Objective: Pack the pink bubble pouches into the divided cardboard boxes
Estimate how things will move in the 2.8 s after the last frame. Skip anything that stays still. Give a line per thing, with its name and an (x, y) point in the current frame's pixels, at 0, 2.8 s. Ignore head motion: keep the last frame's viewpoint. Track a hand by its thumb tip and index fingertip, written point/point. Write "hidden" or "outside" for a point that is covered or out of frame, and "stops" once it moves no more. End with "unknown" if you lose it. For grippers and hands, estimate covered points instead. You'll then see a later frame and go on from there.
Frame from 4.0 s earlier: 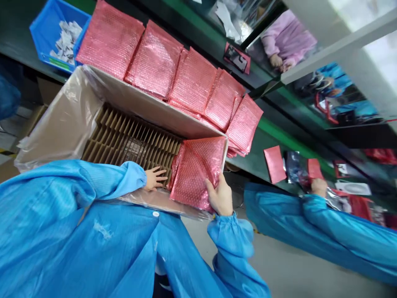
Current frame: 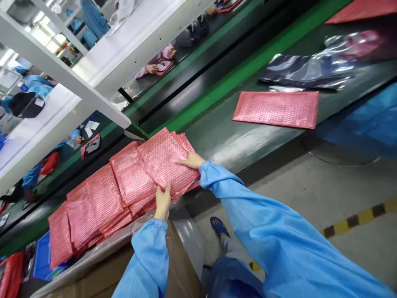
stack of pink bubble pouches: (164, 159) outside
left hand: (168, 183)/(167, 183) outside
right hand: (174, 162)/(183, 158) outside/(133, 276)

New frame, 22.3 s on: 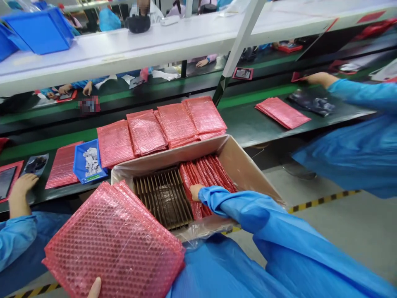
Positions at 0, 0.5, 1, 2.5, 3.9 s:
stack of pink bubble pouches: (115, 244) (132, 253) (139, 236) (127, 258) (128, 259)
left hand: (74, 214)/(73, 200) (83, 277)/(103, 265) (96, 275)/(94, 262) (102, 272)/(95, 262) (100, 280)/(98, 266)

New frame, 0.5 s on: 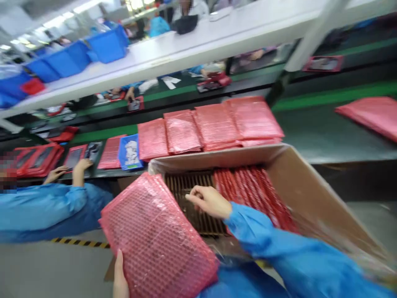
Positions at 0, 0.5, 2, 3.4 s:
stack of pink bubble pouches: (158, 240) (167, 227) (155, 243) (156, 244)
left hand: (121, 245)/(133, 242) (131, 247)/(128, 237) (136, 246)/(129, 237) (134, 253)/(131, 241)

